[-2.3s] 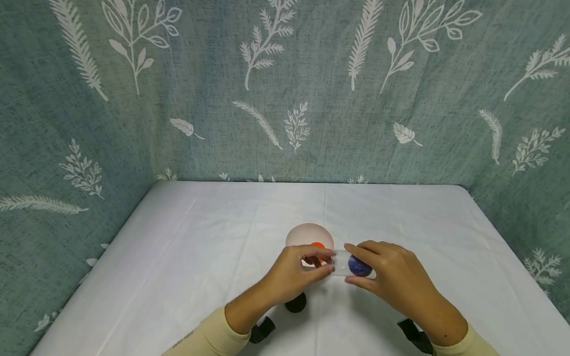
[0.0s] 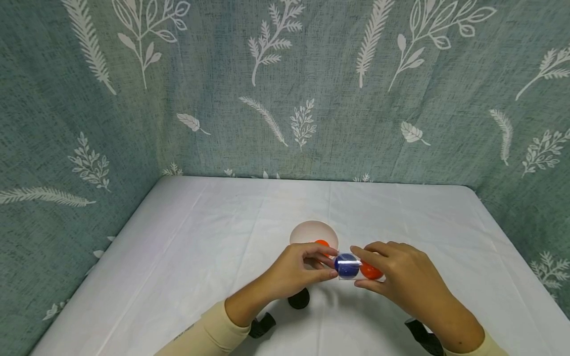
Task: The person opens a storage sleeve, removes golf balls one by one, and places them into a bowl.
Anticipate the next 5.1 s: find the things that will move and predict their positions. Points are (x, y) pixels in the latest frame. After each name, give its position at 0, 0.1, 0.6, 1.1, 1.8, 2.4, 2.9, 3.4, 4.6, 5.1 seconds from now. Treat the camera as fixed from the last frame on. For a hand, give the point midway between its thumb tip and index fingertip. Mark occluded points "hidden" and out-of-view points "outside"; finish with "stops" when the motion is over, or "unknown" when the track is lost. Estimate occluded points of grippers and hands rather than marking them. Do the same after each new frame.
blue golf ball: (347, 265) (347, 265) (345, 264) (343, 262) (340, 262) (336, 260) (322, 249) (311, 232) (310, 234) (309, 238)
orange golf ball: (371, 269) (371, 269) (370, 267) (368, 265) (366, 264) (362, 261) stops
left hand: (331, 264) (331, 264) (330, 262) (330, 262) (331, 262) (328, 259) (313, 249) (302, 232) (302, 235) (302, 237)
right hand: (344, 269) (344, 269) (344, 267) (347, 265) (346, 265) (346, 262) (349, 261) stops

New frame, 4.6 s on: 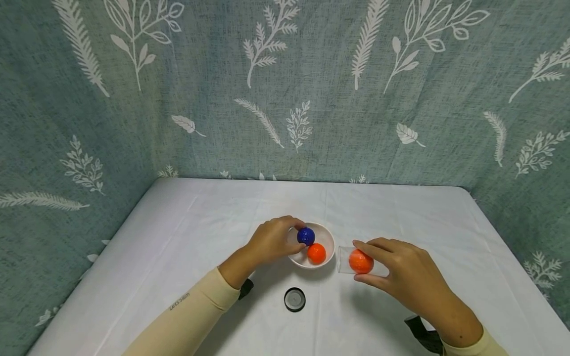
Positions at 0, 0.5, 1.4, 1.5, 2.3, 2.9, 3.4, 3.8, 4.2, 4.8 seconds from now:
orange golf ball: (361, 261) (360, 261) (360, 260) (360, 260) (356, 265) (349, 265) (345, 263) stops
left hand: (298, 237) (298, 239) (316, 249) (322, 253) (331, 265) (332, 264) (330, 262) stops

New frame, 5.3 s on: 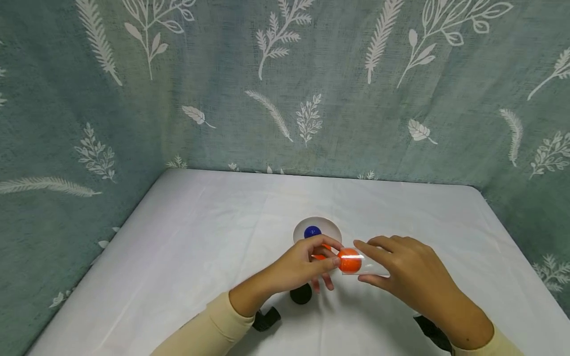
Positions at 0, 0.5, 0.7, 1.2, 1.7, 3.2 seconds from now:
clear plastic storage sleeve: (373, 262) (372, 258) (373, 258) (377, 254) (382, 256) (368, 241)
orange golf ball: (349, 260) (347, 258) (346, 257) (332, 252) (311, 238) (308, 243)
left hand: (335, 255) (333, 253) (333, 253) (328, 250) (308, 240) (306, 245)
right hand: (348, 263) (348, 258) (349, 258) (350, 253) (357, 253) (358, 235)

